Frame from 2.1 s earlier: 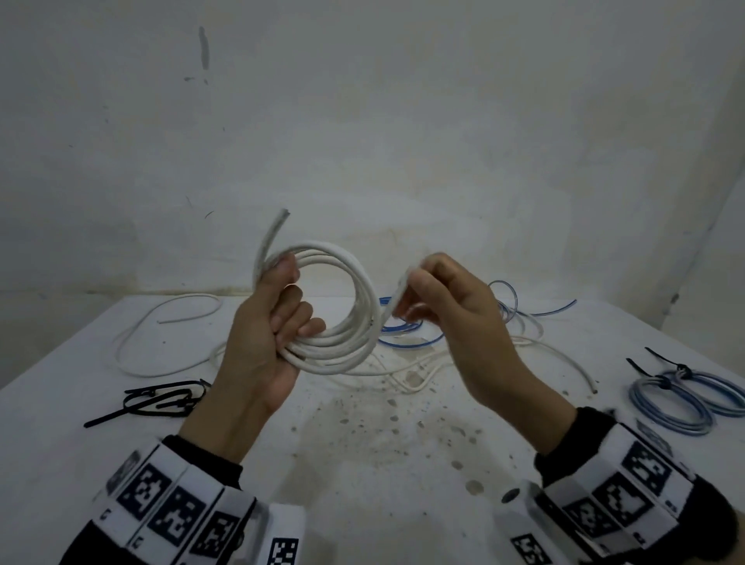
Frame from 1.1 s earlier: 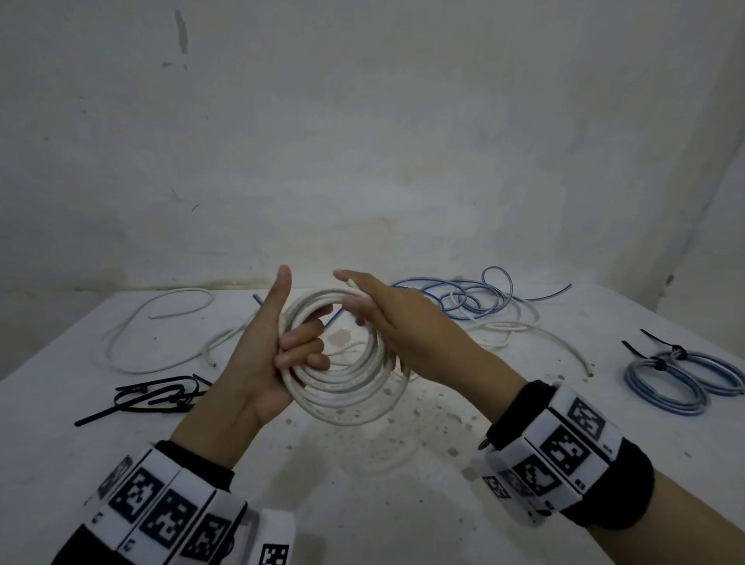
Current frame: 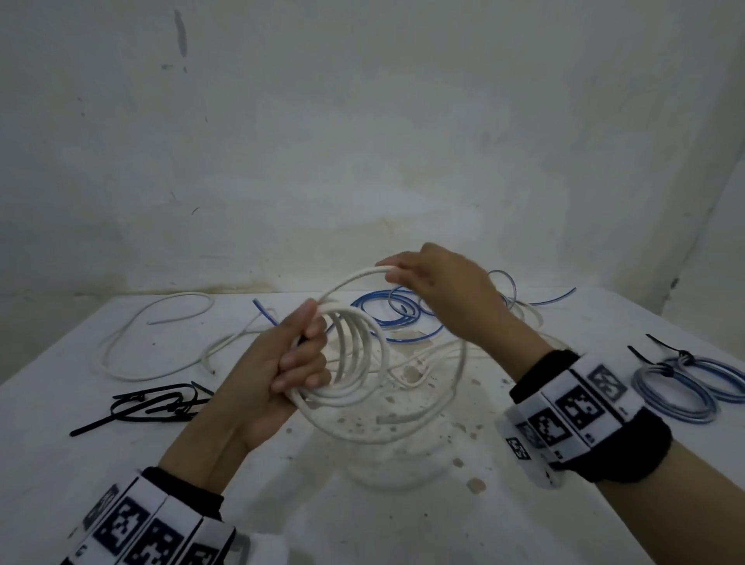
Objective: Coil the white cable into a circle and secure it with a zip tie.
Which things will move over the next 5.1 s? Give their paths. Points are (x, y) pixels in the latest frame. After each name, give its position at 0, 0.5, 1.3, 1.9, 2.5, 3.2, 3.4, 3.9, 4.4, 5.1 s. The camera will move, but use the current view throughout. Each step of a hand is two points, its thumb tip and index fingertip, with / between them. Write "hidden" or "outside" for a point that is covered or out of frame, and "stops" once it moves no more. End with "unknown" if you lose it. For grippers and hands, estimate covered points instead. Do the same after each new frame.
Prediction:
thick white cable: (355, 355) (285, 312) (327, 389) (278, 292) (293, 265) (313, 290) (373, 339) (334, 351) (306, 342) (290, 333)
left hand: (306, 290)/(305, 333) (231, 274)/(239, 304) (330, 337)/(317, 355) (218, 261)/(263, 273) (236, 222)/(251, 240) (320, 270)/(312, 286) (378, 320)/(379, 356) (310, 303)/(308, 334) (308, 324)/(298, 347) (270, 269)/(278, 301)
right hand: (387, 273)/(383, 263) (361, 284)/(362, 296) (345, 350)/(302, 312) (421, 326)/(389, 315) (345, 412)/(274, 354) (249, 374)/(235, 414) (308, 219)/(316, 169) (378, 319)/(381, 326) (315, 323)/(309, 299) (304, 301)/(299, 296)

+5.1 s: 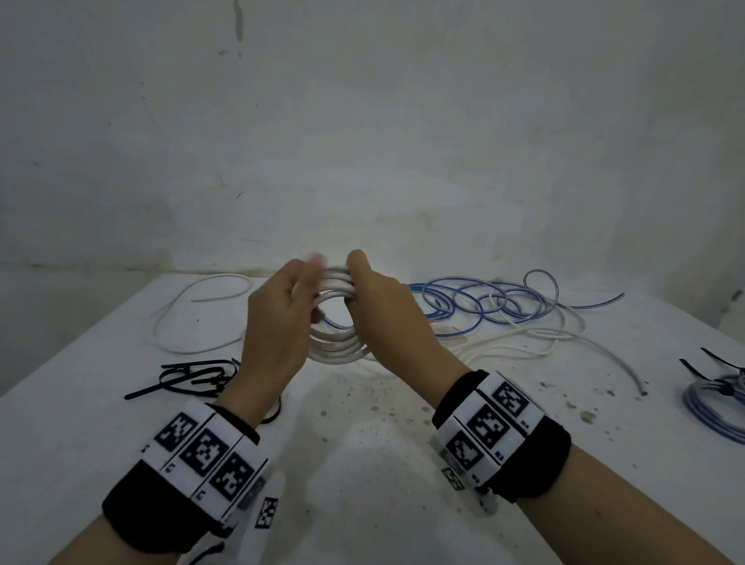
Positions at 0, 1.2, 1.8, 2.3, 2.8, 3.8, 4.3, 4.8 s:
thick white cable: (335, 317) (171, 327) (190, 328) (304, 318) (394, 338) (391, 370) stops
black zip tie: hidden (272, 403) (281, 413) (320, 367) (410, 312) (403, 316) (405, 320) (393, 315)
left hand: (321, 253)/(326, 284) (154, 269)/(152, 282) (183, 275)/(166, 285) (322, 277)/(300, 280) (388, 273)/(382, 295) (386, 301)/(400, 321) (393, 302)/(405, 311) (387, 299)/(396, 313)
right hand: (349, 287)/(345, 281) (306, 369)/(269, 367) (300, 376)/(294, 383) (346, 350)/(357, 347) (413, 332)/(425, 335) (398, 321)/(412, 312) (402, 319)/(409, 320) (398, 312)/(403, 315)

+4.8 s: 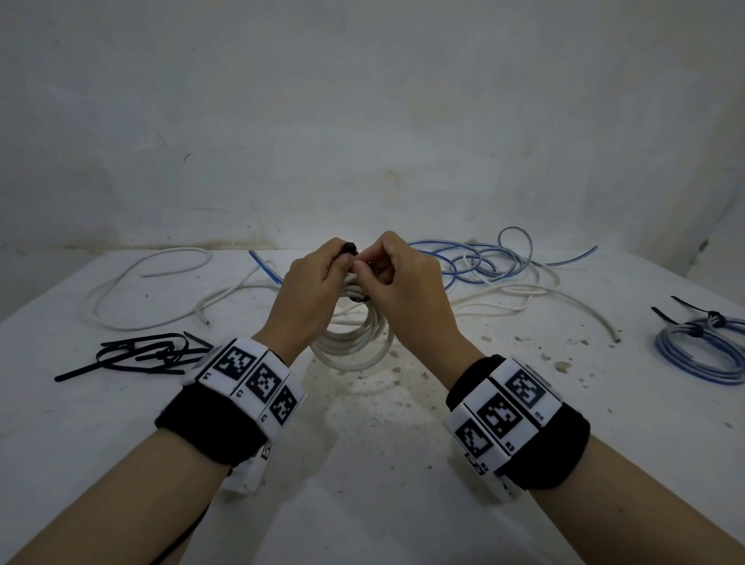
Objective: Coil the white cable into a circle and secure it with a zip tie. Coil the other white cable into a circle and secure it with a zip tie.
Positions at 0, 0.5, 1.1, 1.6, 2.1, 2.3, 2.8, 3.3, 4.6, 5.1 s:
thick white cable: (352, 330) (373, 328) (389, 336) (404, 312) (412, 272) (400, 278) (384, 293) (424, 268) outside outside
black zip tie: (352, 266) (369, 270) (385, 276) (404, 255) (396, 215) (386, 217) (374, 229) (386, 217) outside outside
left hand: (346, 251)/(357, 266) (363, 255)/(372, 274) (375, 260)/(383, 282) (395, 248)/(389, 274) (411, 257)/(387, 210) (408, 265)/(389, 217) (404, 260)/(381, 223) (392, 218)/(379, 219) (718, 398)/(722, 387) (719, 390)/(699, 366)
right hand: (357, 263)/(362, 266) (373, 258)/(378, 263) (381, 261)/(393, 268) (383, 211)/(400, 227) (387, 166)/(400, 186) (374, 168)/(392, 187) (374, 182)/(382, 197) (403, 222)/(389, 226) outside outside

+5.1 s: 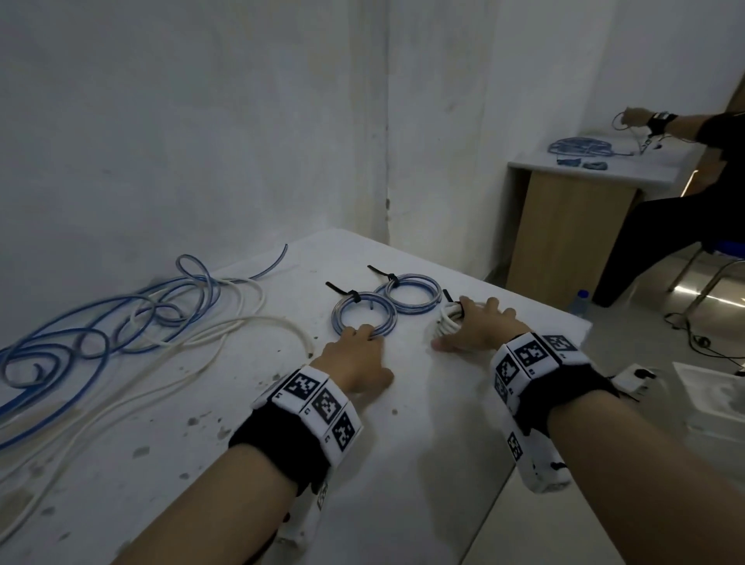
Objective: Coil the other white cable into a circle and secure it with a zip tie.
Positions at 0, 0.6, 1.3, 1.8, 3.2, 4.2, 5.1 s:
thick white cable: (452, 320) (429, 344) (389, 386) stops
off-white cable: (175, 355) (175, 355) (130, 367) outside hidden hidden hidden
black zip tie: (452, 306) (442, 310) (427, 316) (427, 316) hidden hidden hidden
left hand: (390, 370)/(380, 345) (335, 367)/(335, 321) (72, 413)/(66, 400) (1, 414)/(38, 406) unknown
right hand: (434, 344)/(463, 301) (354, 317)/(367, 307) (258, 389)/(279, 385) (138, 302)/(139, 319) unknown

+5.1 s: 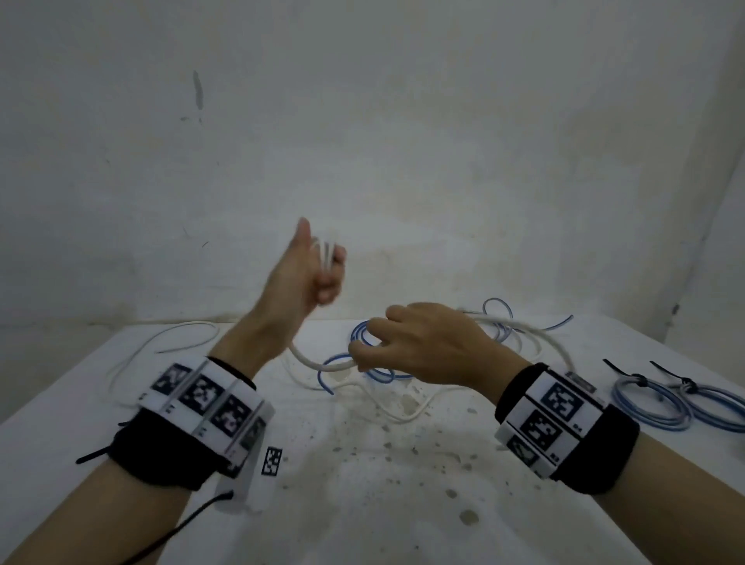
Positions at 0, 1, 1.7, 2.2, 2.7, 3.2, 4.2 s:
off-white cable: (324, 303) (353, 286) (351, 339) (350, 315) (332, 351) (365, 363) (357, 373)
left hand: (305, 218)/(346, 258) (315, 256)/(320, 279) (359, 326)/(365, 362) (315, 282)/(316, 308) (363, 339)/(351, 357) (331, 290)/(344, 348) (350, 308)/(337, 355)
right hand: (365, 342)/(367, 342) (427, 299)/(440, 309) (373, 334)/(380, 331) (429, 334)/(426, 343) (321, 433)/(328, 423) (351, 300)/(376, 316) (366, 316)/(362, 323)

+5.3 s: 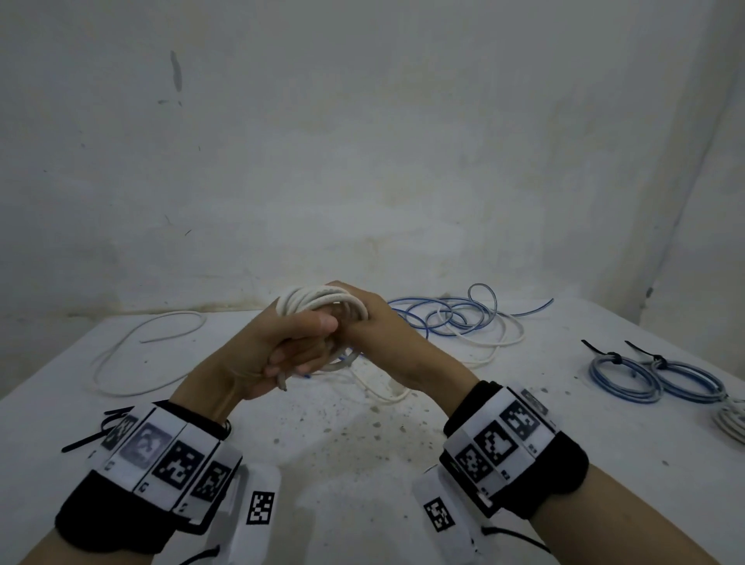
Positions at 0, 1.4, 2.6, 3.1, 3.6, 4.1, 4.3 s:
off-white cable: (320, 317) (322, 301) (322, 337) (313, 314) (202, 370) (141, 365) (154, 365)
black zip tie: hidden hidden hidden hidden (198, 437) (216, 433) (218, 430)
left hand: (345, 328)/(329, 341) (293, 291)/(308, 273) (322, 299)/(315, 253) (314, 288)/(312, 308) (177, 306)/(185, 339) (110, 325)/(123, 341) (122, 325)/(142, 336)
right hand: (332, 327)/(307, 312) (332, 297)/(328, 300) (328, 314)/(315, 289) (337, 298)/(319, 270) (203, 341)/(211, 350) (239, 421)/(233, 427) (232, 435)/(229, 432)

